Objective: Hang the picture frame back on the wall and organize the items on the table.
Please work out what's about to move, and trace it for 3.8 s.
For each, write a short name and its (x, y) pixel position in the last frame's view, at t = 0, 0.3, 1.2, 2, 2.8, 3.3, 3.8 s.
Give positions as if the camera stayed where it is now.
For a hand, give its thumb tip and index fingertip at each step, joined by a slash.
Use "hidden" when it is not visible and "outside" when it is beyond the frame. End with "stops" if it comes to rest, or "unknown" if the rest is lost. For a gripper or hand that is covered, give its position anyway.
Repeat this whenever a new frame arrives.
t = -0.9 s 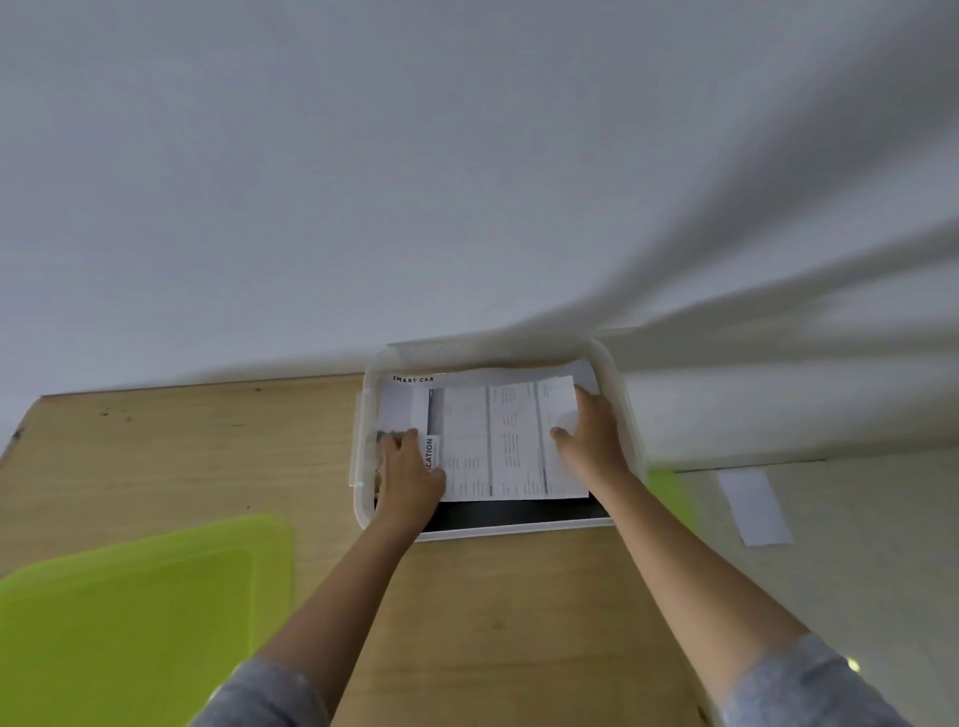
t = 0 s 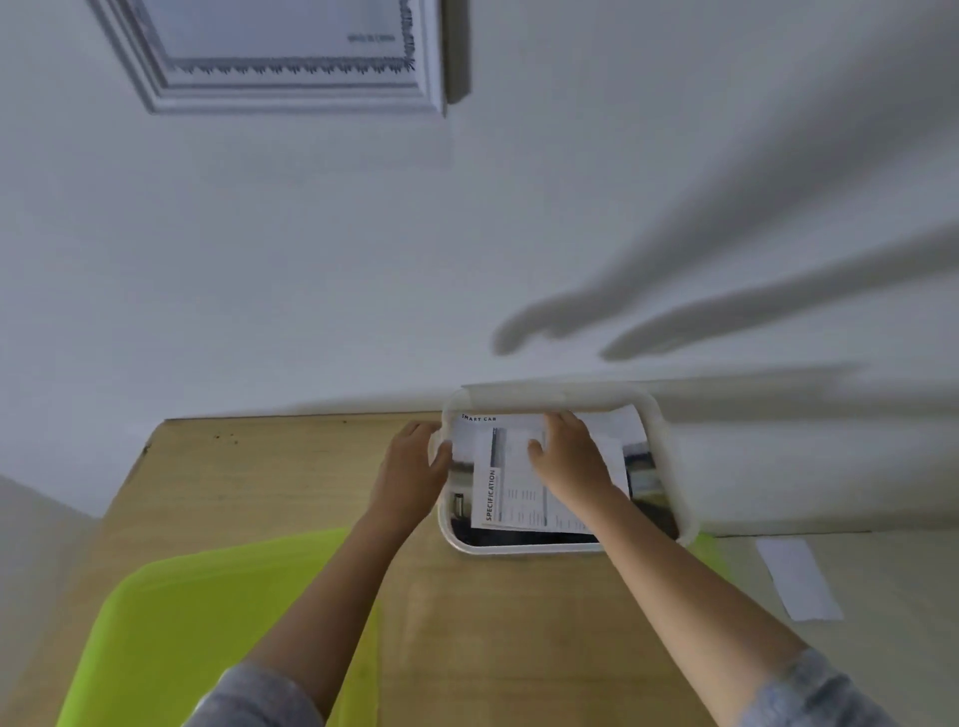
translucent green plastic lid: (217, 652) (217, 652) (220, 629) (553, 476) (556, 470) stops
left hand: (448, 439)/(441, 422) (241, 551)/(238, 519) (82, 695)/(51, 661) (471, 510)/(435, 480) (471, 491)/(436, 464) (474, 485)/(439, 456) (476, 484)/(440, 454)
right hand: (539, 435)/(544, 418) (376, 525)/(393, 490) (297, 670)/(358, 620) (646, 499)/(683, 471) (662, 487)/(685, 460) (666, 480)/(687, 461) (664, 479)/(687, 462)

